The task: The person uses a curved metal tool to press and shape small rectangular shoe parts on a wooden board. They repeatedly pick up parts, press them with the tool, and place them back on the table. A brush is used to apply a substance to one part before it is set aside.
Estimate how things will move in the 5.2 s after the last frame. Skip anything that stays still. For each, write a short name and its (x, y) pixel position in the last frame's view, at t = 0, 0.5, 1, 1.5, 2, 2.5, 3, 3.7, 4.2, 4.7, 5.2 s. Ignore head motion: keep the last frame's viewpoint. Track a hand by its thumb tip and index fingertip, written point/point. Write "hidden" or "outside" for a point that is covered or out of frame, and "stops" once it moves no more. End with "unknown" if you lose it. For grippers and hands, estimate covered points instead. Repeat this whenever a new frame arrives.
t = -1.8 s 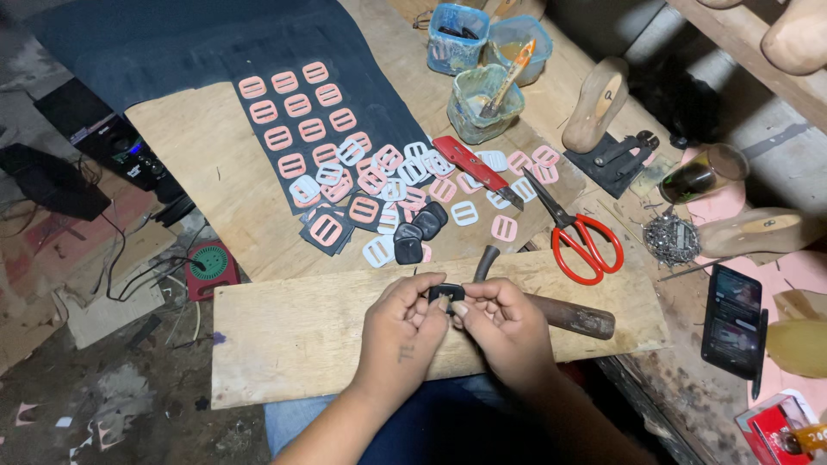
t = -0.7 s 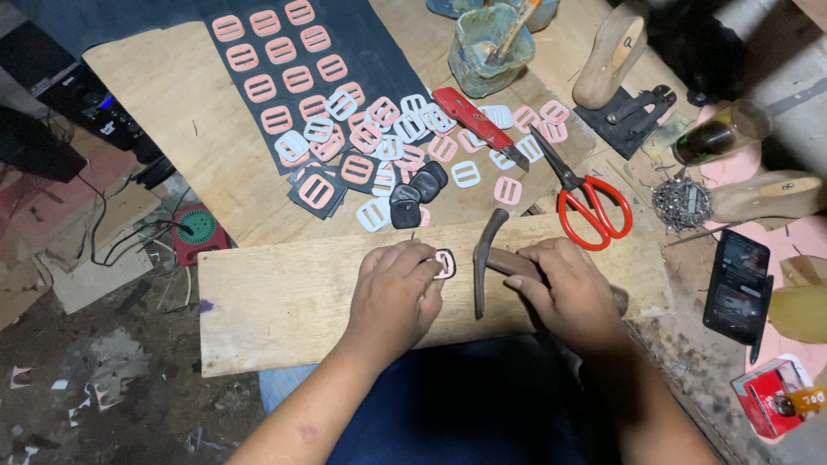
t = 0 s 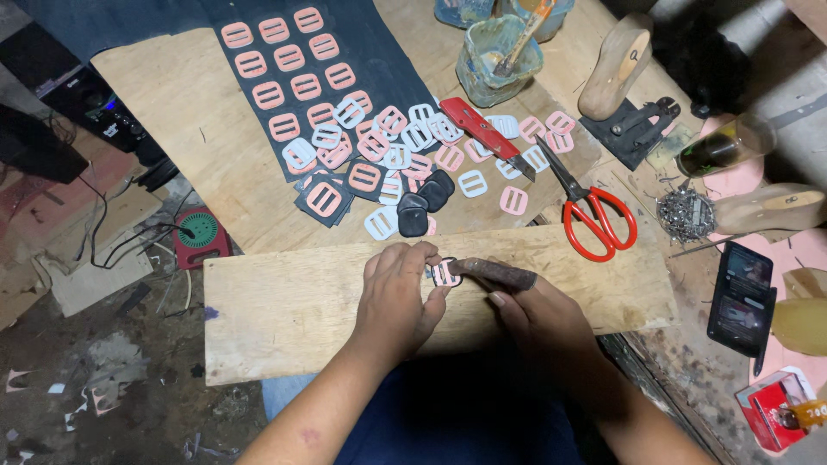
cobbler's hammer with wooden handle: (501, 276) (477, 279) (517, 270) (505, 323) (501, 326) (490, 334) (481, 332) (493, 326) (487, 332) (486, 333) (491, 317)
black leather-covered buckle: (446, 273) (442, 272) (447, 269) (442, 270) (461, 281) (449, 272) (459, 282) (452, 286) (451, 282) (447, 278) (442, 265)
left hand: (443, 290)/(434, 252) (443, 289)/(433, 245) (444, 288)/(439, 255) (438, 269)/(439, 250) (448, 289)/(466, 276) (435, 272)/(444, 255) (441, 285)/(457, 271) (442, 295)/(454, 281) (437, 288)/(452, 273) (436, 278)/(443, 261) (425, 281)/(433, 267)
right hand: (495, 299)/(476, 270) (475, 304)/(464, 271) (519, 289)/(494, 257) (496, 337)/(497, 318) (495, 344)/(489, 332) (486, 344)/(487, 335) (472, 336)/(483, 337) (485, 338)/(479, 323) (481, 341)/(476, 325) (487, 341)/(492, 332) (489, 318)/(495, 300)

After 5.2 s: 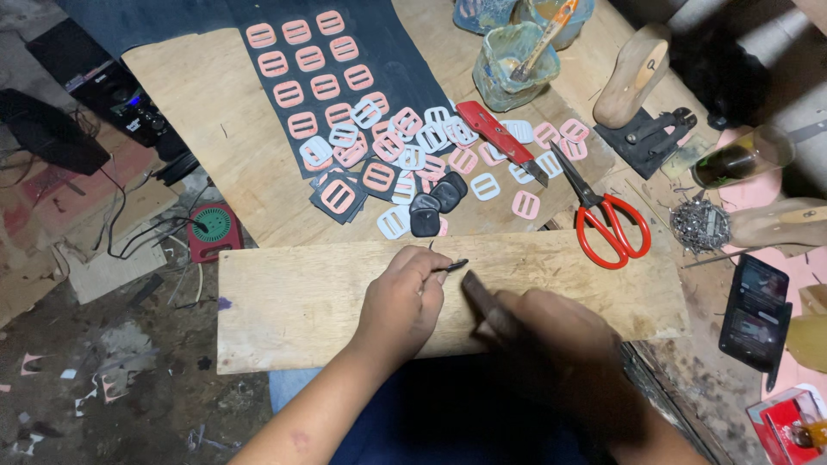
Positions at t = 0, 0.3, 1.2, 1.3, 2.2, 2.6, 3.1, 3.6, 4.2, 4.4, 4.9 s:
cobbler's hammer with wooden handle: (499, 320) (547, 269) (499, 298) (509, 295) (490, 271) (512, 270) (534, 281) (545, 286) (528, 293) (537, 294) (543, 286)
black leather-covered buckle: (452, 266) (459, 274) (457, 273) (457, 273) (452, 275) (456, 270) (461, 256) (494, 236) outside stops
left hand: (435, 281)/(443, 268) (440, 297)/(453, 281) (446, 297)/(451, 283) (446, 298)/(451, 284) (447, 295)/(448, 283) (455, 291)/(450, 276) (444, 258)/(455, 259) (480, 244)/(487, 235) outside (452, 59)/(453, 59) (424, 230)/(424, 212)
right hand: (498, 321)/(503, 303) (523, 287)/(511, 261) (480, 313)/(472, 288) (487, 309)/(483, 275) (468, 280)/(460, 258) (504, 270)/(496, 232) (496, 289)/(494, 263) (496, 281)/(516, 247) (476, 288)/(486, 267) (478, 289)/(489, 270) (487, 277)/(498, 260)

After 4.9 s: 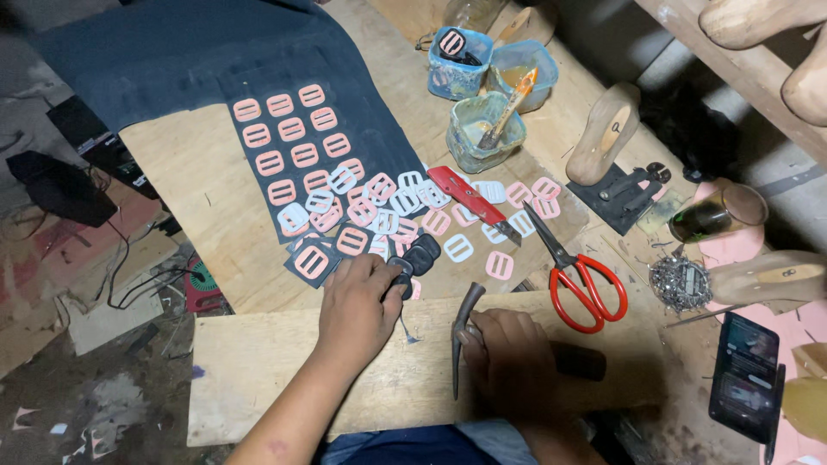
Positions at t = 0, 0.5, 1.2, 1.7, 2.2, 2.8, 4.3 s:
cobbler's hammer with wooden handle: (519, 349) (522, 348) (518, 346) (518, 346) (518, 346) (518, 346) (464, 337)
black leather-covered buckle: (399, 285) (431, 331) (404, 346) (407, 363) (425, 354) (435, 358) (418, 332)
black leather-covered buckle: (398, 269) (387, 249) stops
left hand: (399, 291)/(399, 273) (426, 329)/(435, 309) (398, 357)/(399, 330) (402, 373)/(401, 340) (404, 369)/(410, 355) (427, 374)/(436, 356) (422, 348)/(415, 321)
right hand: (465, 337)/(475, 320) (465, 342)/(467, 316) (421, 365)/(422, 341) (421, 380)/(417, 364) (421, 367)/(420, 364) (441, 372)/(441, 357) (466, 366)/(455, 330)

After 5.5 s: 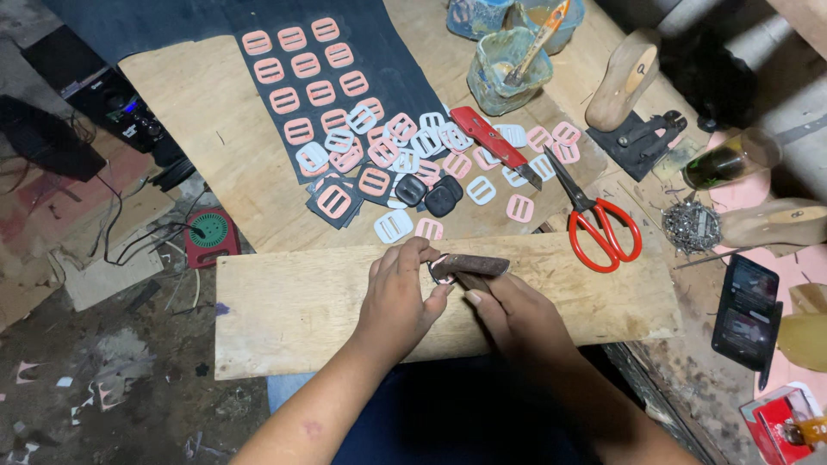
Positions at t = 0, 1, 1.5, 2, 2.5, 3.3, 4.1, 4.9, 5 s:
cobbler's hammer with wooden handle: (476, 269) (492, 337) (488, 340) (488, 337) (489, 343) (481, 347) (484, 291) (485, 303) (489, 297)
black leather-covered buckle: (442, 269) (460, 283) (453, 281) (449, 285) (447, 294) (446, 291) (441, 278) stops
left hand: (445, 288)/(427, 242) (445, 288)/(457, 267) (439, 284)/(453, 263) (436, 292)/(451, 271) (443, 303)/(455, 291) (430, 299)/(446, 276) (438, 305)/(437, 296) stops
right hand: (475, 298)/(473, 282) (488, 346)/(484, 332) (483, 342)/(486, 335) (485, 350)/(476, 333) (484, 347)/(472, 319) (474, 348)/(475, 333) (466, 298)/(457, 271) (467, 312)/(456, 289) (472, 314)/(459, 292)

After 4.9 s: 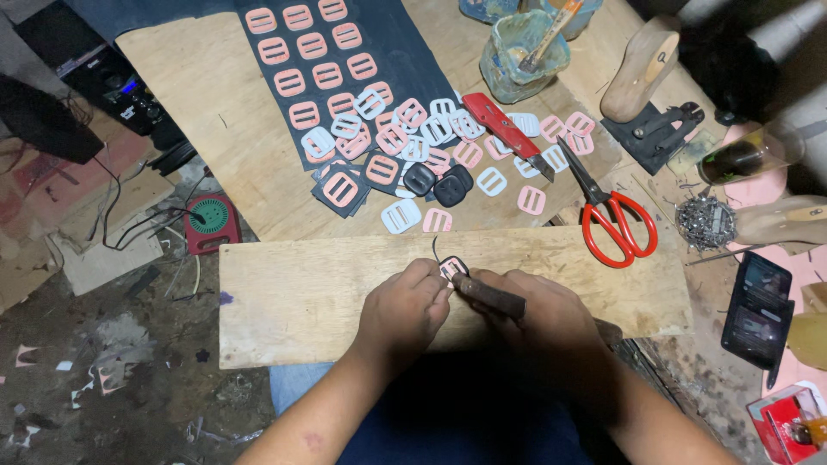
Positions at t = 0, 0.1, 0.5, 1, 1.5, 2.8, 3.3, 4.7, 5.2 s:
cobbler's hammer with wooden handle: (494, 297) (498, 291) (509, 285) (493, 268) (484, 273) (546, 278) (556, 279) stops
black leather-covered buckle: (454, 270) (454, 270) (451, 271) (450, 274) (446, 273) (464, 269) (473, 227) outside outside
black leather-covered buckle: (448, 190) (448, 190) (448, 190) (448, 190) (448, 190) (448, 190) (448, 190) (456, 249) (461, 262)
left hand: (447, 294)/(444, 284) (445, 295)/(444, 286) (445, 293)/(444, 285) (444, 294)/(445, 286) (445, 293)/(441, 289) (444, 265)/(453, 276) (443, 255)/(436, 262) (442, 253)/(445, 234) (454, 273)/(451, 243)
right hand: (476, 306)/(465, 282) (482, 308)/(468, 285) (482, 303)/(471, 276) (470, 275)/(463, 255) (462, 281)/(454, 261) (493, 290)/(498, 253) (486, 224)/(478, 219) (471, 249)/(459, 238) (476, 276)/(465, 255)

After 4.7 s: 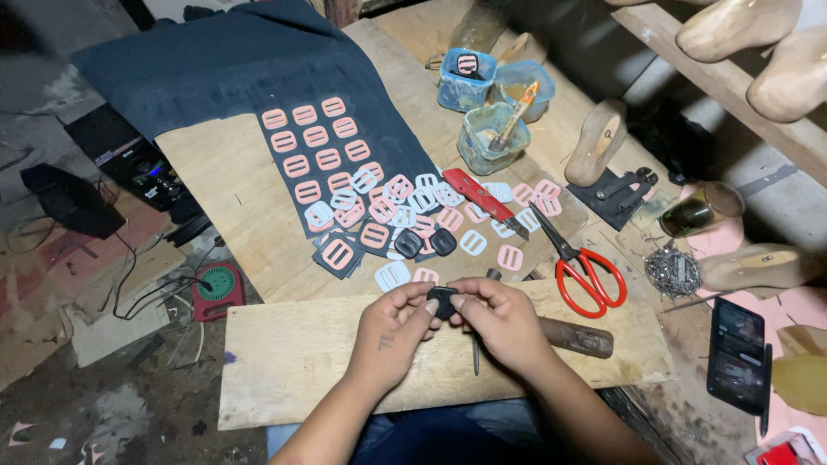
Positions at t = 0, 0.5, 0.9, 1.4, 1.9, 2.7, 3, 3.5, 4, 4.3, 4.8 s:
cobbler's hammer with wooden handle: (543, 331) (543, 331) (543, 331) (543, 331) (543, 331) (525, 321) (508, 305) (489, 330) (482, 327) (473, 330) (532, 355)
black leather-covered buckle: (442, 302) (446, 314) (446, 323) (440, 331) (454, 329) (443, 325) (445, 324) (440, 325) (439, 324) (438, 324) (433, 309)
left hand: (431, 307)/(434, 290) (442, 325)/(439, 297) (442, 335)/(442, 310) (434, 333)/(429, 316) (441, 339)/(452, 315) (434, 349)/(437, 329) (444, 343)/(448, 319) (442, 343)/(432, 301) (443, 344)/(433, 306) (441, 346)/(431, 303) (424, 313)/(433, 297)
right hand: (458, 303)/(448, 293) (464, 328)/(453, 309) (465, 334)/(456, 328) (459, 344)/(454, 341) (476, 330)/(467, 324) (506, 332)/(517, 308) (511, 330)/(497, 315) (489, 348)/(479, 318) (477, 355)/(471, 362) (474, 354)/(463, 333) (504, 367)/(504, 341)

